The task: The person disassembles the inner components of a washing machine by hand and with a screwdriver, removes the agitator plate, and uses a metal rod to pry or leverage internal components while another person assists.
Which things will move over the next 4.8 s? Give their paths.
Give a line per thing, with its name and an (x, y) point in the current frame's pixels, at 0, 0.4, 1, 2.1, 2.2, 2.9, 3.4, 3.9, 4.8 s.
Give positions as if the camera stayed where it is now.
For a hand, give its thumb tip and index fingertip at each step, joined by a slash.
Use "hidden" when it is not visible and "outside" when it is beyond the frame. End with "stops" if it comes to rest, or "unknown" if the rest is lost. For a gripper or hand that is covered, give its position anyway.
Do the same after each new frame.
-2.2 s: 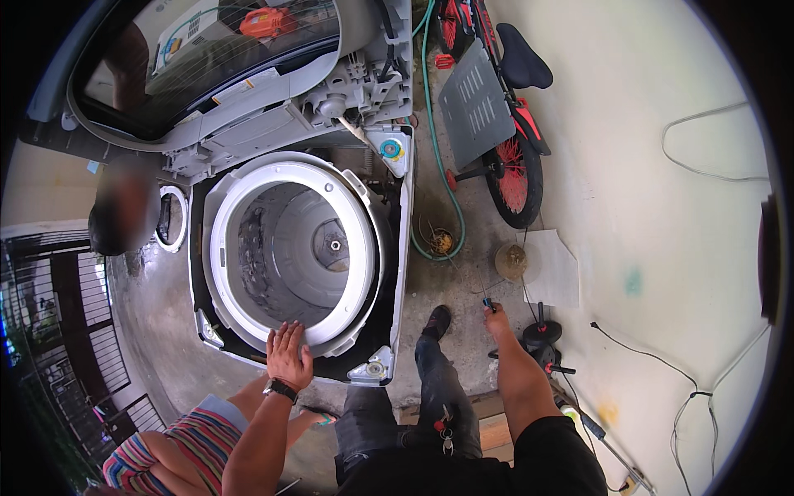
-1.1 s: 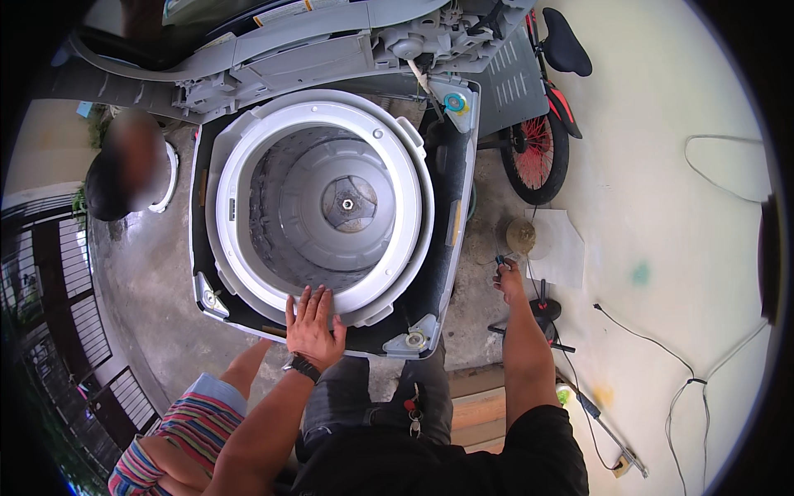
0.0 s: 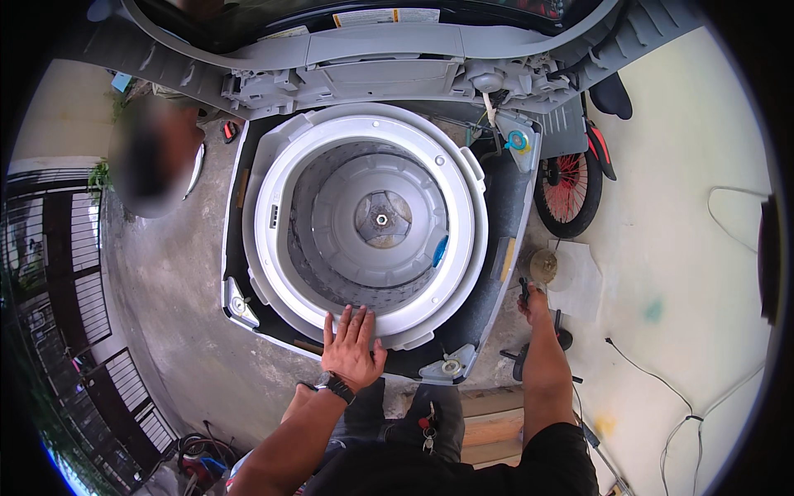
blue-handled screwdriver: (524, 289) (518, 292) (505, 308) hidden hidden hidden hidden hidden hidden
long L-shaped metal socket wrench: hidden hidden hidden (243, 469) (243, 469) (243, 469) (243, 469) (244, 464) (197, 456)
left hand: (375, 343)/(368, 313) (375, 342)/(372, 311) (364, 339)/(366, 310) (340, 404)/(335, 388) (312, 427)/(308, 416) (276, 468)/(286, 466) (263, 465)/(269, 463) (239, 467)/(246, 473) (185, 449)/(187, 447)
right hand: (530, 280)/(524, 287) (525, 289)/(519, 294) (511, 312)/(508, 315) (477, 371)/(480, 362) (454, 383)/(458, 376) (269, 351)/(278, 345) (172, 367)/(176, 359) (205, 418)/(209, 414) (210, 438)/(212, 431)

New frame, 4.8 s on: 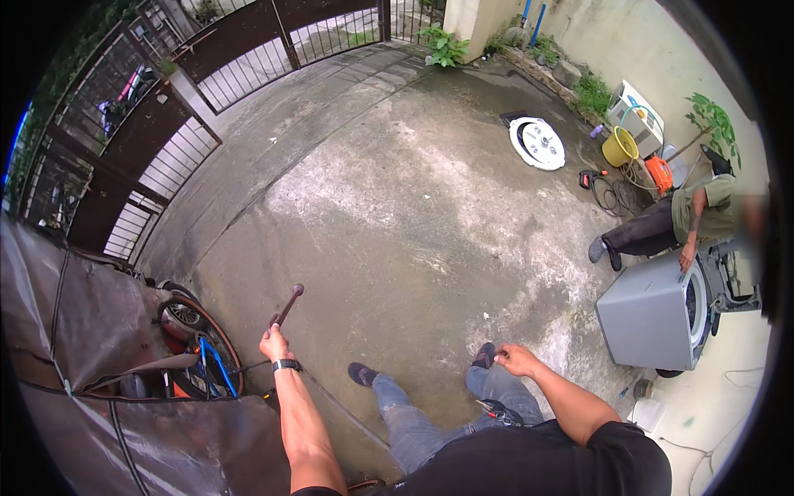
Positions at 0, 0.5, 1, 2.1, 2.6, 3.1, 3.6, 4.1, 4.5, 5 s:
long L-shaped metal socket wrench: (285, 356) (488, 249) (698, 325) (723, 355) (702, 348) (700, 342) (699, 339) stops
left hand: (270, 324)/(272, 326) (471, 181)/(464, 182) (726, 300)/(715, 275) (745, 335)/(737, 321) (723, 327)/(715, 318) (716, 321)/(713, 317) (716, 317)/(712, 313) (712, 312)/(704, 308) (708, 311)/(702, 301) (706, 310)/(703, 299)
right hand: (493, 358)/(495, 351) (478, 328)/(487, 303) (679, 374)/(676, 380) (715, 385)/(712, 393) (700, 375)/(696, 382) (700, 369)/(698, 373) (699, 369)/(696, 374) (699, 362)/(696, 368) (697, 361)/(696, 362) (697, 354)/(695, 354)

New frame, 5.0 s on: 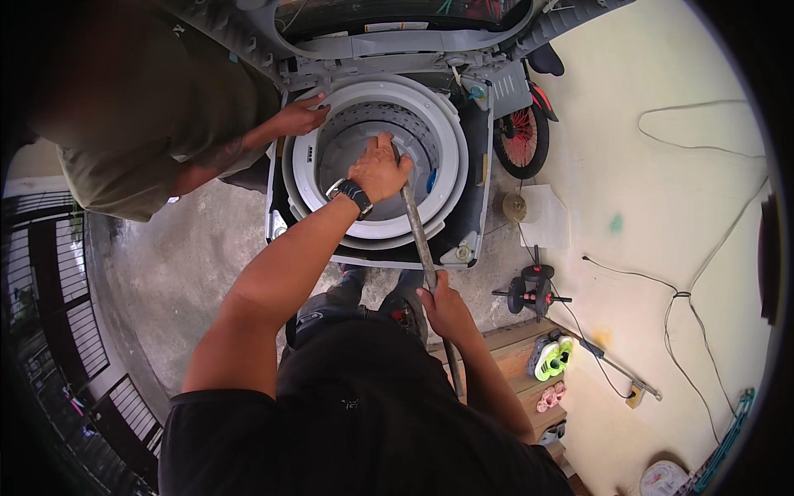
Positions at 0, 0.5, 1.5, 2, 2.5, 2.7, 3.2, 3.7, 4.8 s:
long L-shaped metal socket wrench: (417, 223) (416, 232) (467, 189) (459, 179) (461, 164) (448, 149) (454, 139) (449, 138) (444, 118)
left hand: (406, 157)/(386, 137) (369, 161)/(345, 150) (407, 141)/(396, 148) (389, 130)/(383, 143) (406, 136)/(399, 145) (402, 133)/(387, 134) (412, 137)/(391, 135) (394, 129)/(382, 131) (404, 142)/(389, 145)
right hand: (423, 291)/(437, 275) (479, 311)/(495, 306) (538, 238)/(548, 236) (554, 212)/(561, 221) (569, 191)/(574, 202) (566, 177)/(571, 187) (569, 146)/(575, 156) (543, 145)/(555, 154) (517, 67)/(524, 67)

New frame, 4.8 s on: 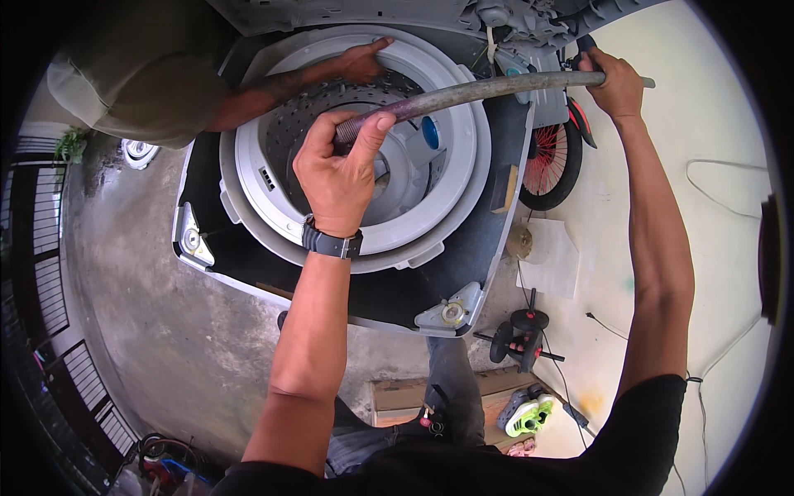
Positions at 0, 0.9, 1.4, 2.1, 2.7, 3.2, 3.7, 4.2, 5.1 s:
long L-shaped metal socket wrench: (465, 93) (466, 147) (477, 112) (466, 117) (472, 128) (442, 120) (459, 102) (462, 168) (461, 211)
white-rimmed washer drum: (356, 145) (342, 145) (358, 145) (338, 152) (344, 158) (324, 165) (337, 152) stops
left hand: (387, 113)/(361, 117) (349, 70)/(351, 104) (382, 99)/(380, 139) (323, 66)/(329, 104) (376, 127)/(373, 164) (305, 163)/(286, 145) (355, 272)/(332, 235) (323, 213)/(298, 156) (266, 194)/(254, 148)
right hand: (581, 53)/(590, 58) (568, 222)/(584, 214) (579, 90)/(584, 94) (573, 169)/(587, 157) (579, 102)/(587, 109) (558, 79)/(567, 83) (581, 107)/(576, 97) (583, 187)/(580, 186) (555, 267)/(556, 269)

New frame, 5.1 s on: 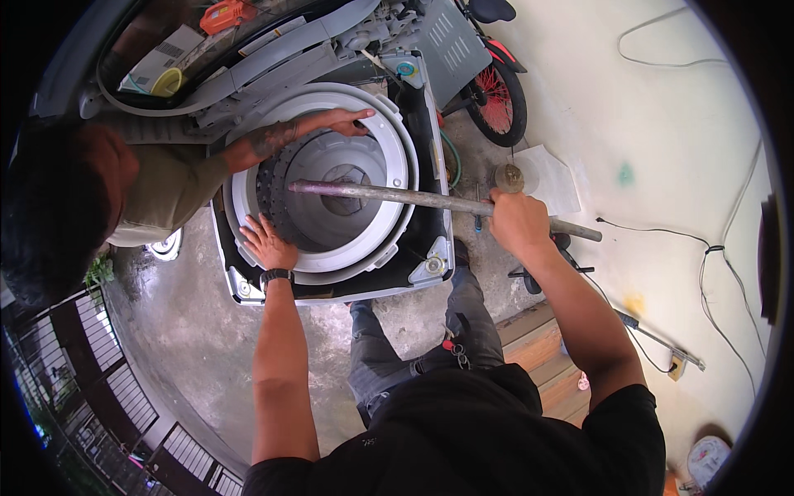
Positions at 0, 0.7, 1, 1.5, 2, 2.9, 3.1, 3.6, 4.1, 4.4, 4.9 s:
long L-shaped metal socket wrench: (403, 196) (404, 163) (394, 153) (393, 218) (393, 146) (395, 151) (386, 148) (372, 204) (373, 166) (371, 181) (347, 199)
left hand: (283, 238)/(260, 212) (328, 219)/(306, 215) (300, 194)/(292, 192) (312, 187)/(310, 189) (317, 199)/(309, 201) (323, 197)/(318, 199) (321, 192)/(314, 190) (385, 264)/(369, 235) (346, 278)/(351, 251) (286, 268)/(300, 249) (302, 237)/(260, 229)
right hand: (491, 203)/(497, 204) (471, 126)/(472, 126) (471, 130)/(471, 130) (471, 239)/(478, 232) (457, 103)/(460, 98) (458, 114)/(465, 91) (449, 118)/(455, 93) (421, 232)/(414, 204) (435, 184)/(417, 156) (429, 207)/(419, 182) (410, 230)/(405, 204)

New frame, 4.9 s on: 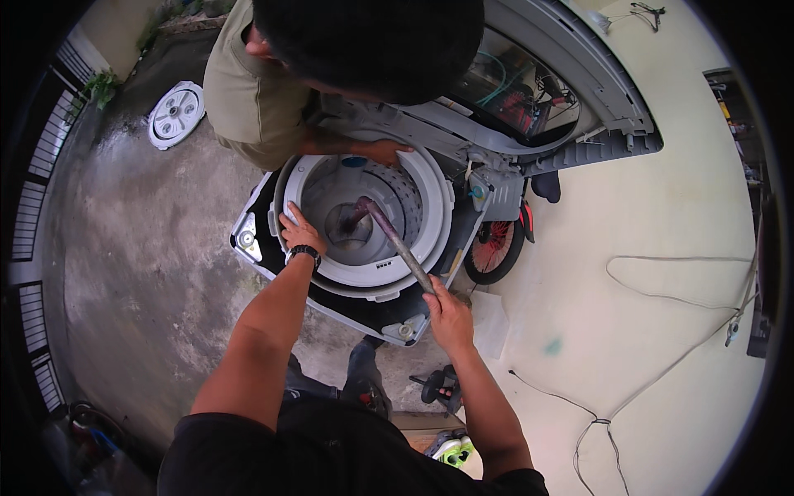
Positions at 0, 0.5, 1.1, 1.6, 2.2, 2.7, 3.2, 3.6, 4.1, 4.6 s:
long L-shaped metal socket wrench: (399, 246) (413, 235) (423, 239) (404, 261) (422, 265) (412, 262) (414, 269) (396, 286) (412, 267) (403, 279)
left hand: (312, 237)/(287, 202) (314, 189)/(299, 157) (316, 194)/(311, 161) (302, 227)/(276, 193) (316, 183)/(310, 145) (290, 206)/(279, 168) (313, 219)/(292, 182) (300, 216)/(285, 177) (311, 169)/(307, 137) (302, 198)/(307, 160)
right hand: (427, 296)/(433, 278) (440, 289)/(445, 271) (444, 286)/(451, 267) (417, 292)/(425, 276) (420, 280)/(427, 269) (409, 279)/(417, 265) (406, 291)/(418, 282) (391, 308)/(403, 295) (412, 292)/(420, 277) (403, 305)/(413, 287)

